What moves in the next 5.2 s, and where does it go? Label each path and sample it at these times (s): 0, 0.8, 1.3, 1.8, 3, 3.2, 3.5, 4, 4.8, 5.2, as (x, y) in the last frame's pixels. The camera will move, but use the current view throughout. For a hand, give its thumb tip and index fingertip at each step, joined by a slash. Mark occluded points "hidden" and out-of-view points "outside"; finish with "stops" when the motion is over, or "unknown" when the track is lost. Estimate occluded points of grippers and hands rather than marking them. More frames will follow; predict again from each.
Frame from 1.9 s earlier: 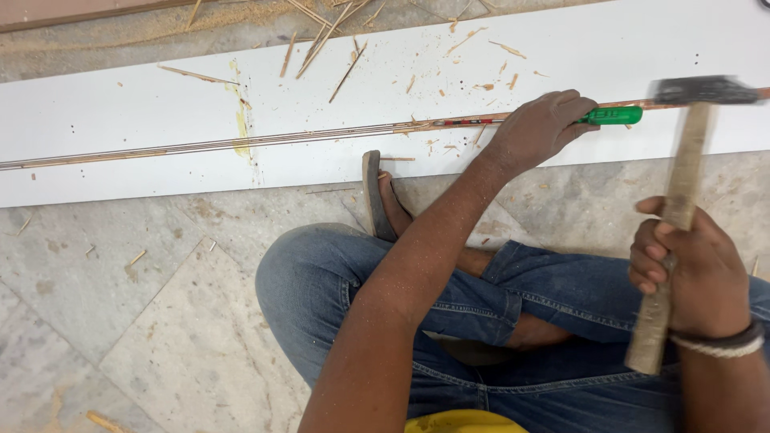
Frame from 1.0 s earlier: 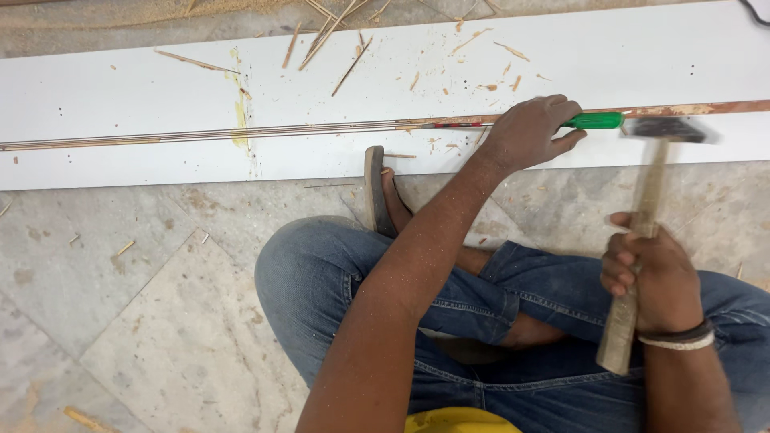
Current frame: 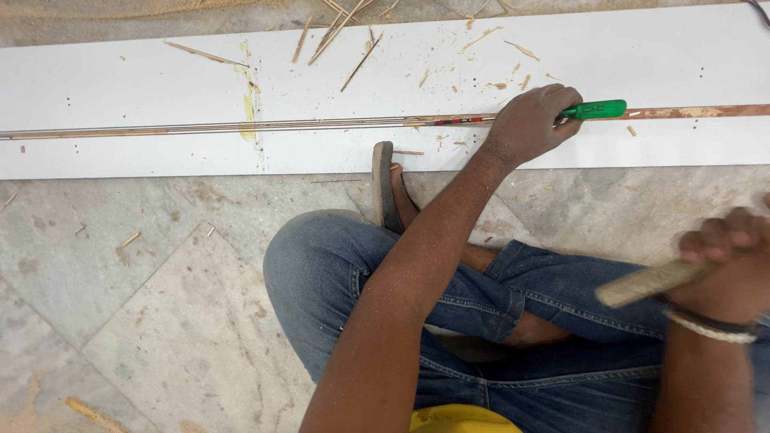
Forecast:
green-handled screwdriver: (523, 115) (538, 106) (527, 111) (512, 111) (478, 116) (469, 119) (515, 138) (529, 143) (521, 130) (517, 130)
hammer with pale wooden handle: (722, 262) (729, 279) (696, 234) (649, 204) (653, 193) (646, 207) (660, 208) (695, 260) (684, 267) (619, 253)
left hand: (577, 123)/(573, 110) (595, 105)/(578, 95) (583, 108)/(564, 100) (564, 110)/(547, 102) (534, 118)/(521, 108) (511, 132)/(503, 130) (562, 159)/(546, 152) (586, 168)/(562, 161) (575, 150)/(565, 139) (572, 147)/(562, 136)
right hand: (728, 220)/(708, 209) (764, 229)/(751, 225) (662, 220)/(653, 202) (648, 216)/(637, 203) (633, 202)/(618, 189) (639, 208)/(622, 195) (649, 217)/(632, 198) (693, 255)/(670, 245) (639, 265)/(634, 247) (617, 261)/(606, 241)

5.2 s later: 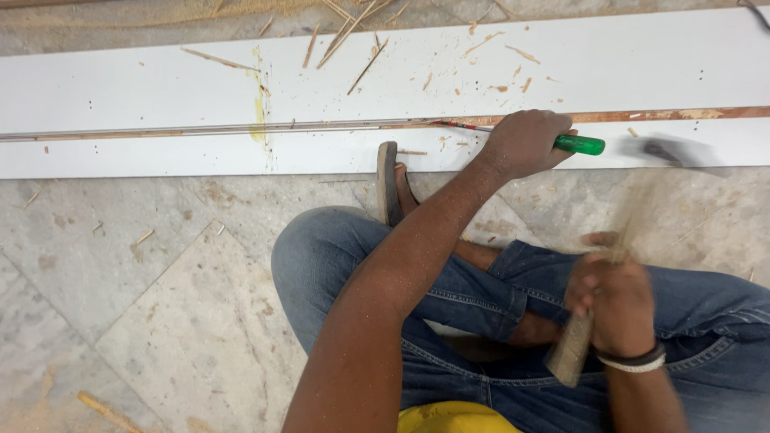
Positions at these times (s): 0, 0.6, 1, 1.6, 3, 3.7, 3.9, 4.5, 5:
green-handled screwdriver: (515, 135) (508, 125) (484, 151) (518, 121) (491, 115) (505, 120) (500, 114) (496, 118) (475, 118)
hammer with pale wooden handle: (614, 253) (654, 230) (677, 234) (711, 263) (645, 214) (676, 238) (615, 229) (650, 215) (605, 220)
left hand: (568, 151)/(559, 140) (574, 138)/(562, 126) (544, 159)/(539, 159) (580, 126)/(569, 115) (555, 114)/(544, 103) (578, 120)/(569, 109) (577, 111)/(563, 104) (569, 113)/(555, 107) (544, 113)/(534, 104)
right hand: (612, 260)/(601, 241) (650, 230)/(634, 218) (669, 233)/(655, 217) (711, 245)/(701, 224) (608, 223)/(602, 207) (654, 230)/(637, 222) (607, 239)/(595, 225) (618, 227)/(610, 211) (608, 222)/(597, 209)

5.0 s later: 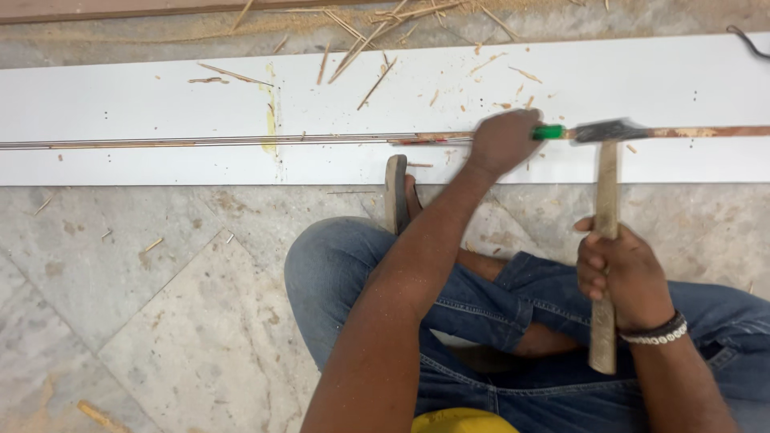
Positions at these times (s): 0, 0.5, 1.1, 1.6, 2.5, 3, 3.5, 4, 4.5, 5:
green-handled screwdriver: (479, 137) (503, 139) (501, 134) (517, 141) (505, 135) (496, 132) (479, 131) (330, 42) (335, 100) (373, 78)
hammer with pale wooden handle: (605, 235) (673, 229) (675, 236) (657, 233) (668, 228) (667, 211) (601, 225) (567, 234) (547, 227) (547, 227)
long white grooved board: (395, 117) (395, 117) (395, 117) (395, 117) (395, 117) (395, 117) (395, 117) (395, 117) (395, 117) (584, 115)
left hand: (545, 134)/(535, 126) (573, 142)/(561, 130) (566, 138)/(556, 127) (578, 149)/(566, 136) (567, 138)/(557, 126) (557, 127)/(539, 121) (544, 130)/(531, 120) (422, 42)/(403, 41) (394, 78)/(386, 52) (405, 74)/(394, 64)
right hand: (608, 236)/(597, 224) (659, 236)/(648, 222) (654, 236)/(649, 222) (633, 237)/(625, 231) (635, 227)/(625, 219) (638, 216)/(628, 206) (597, 220)/(584, 216) (554, 233)/(557, 230) (519, 229)/(525, 184) (513, 168)/(514, 155)

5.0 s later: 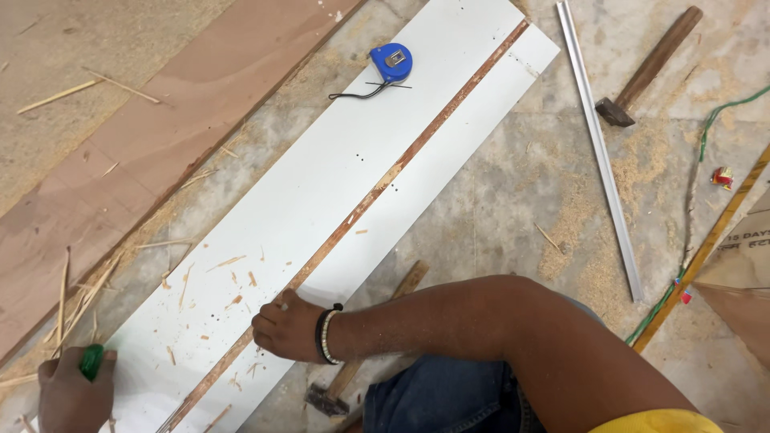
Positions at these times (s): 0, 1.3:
green-handled screwdriver: (82, 391) (201, 352)
long white grooved board: (289, 241) (191, 353)
left hand: (115, 348)/(96, 348) (248, 317)/(248, 315)
right hand: (281, 337)/(271, 328) (350, 358)/(336, 329)

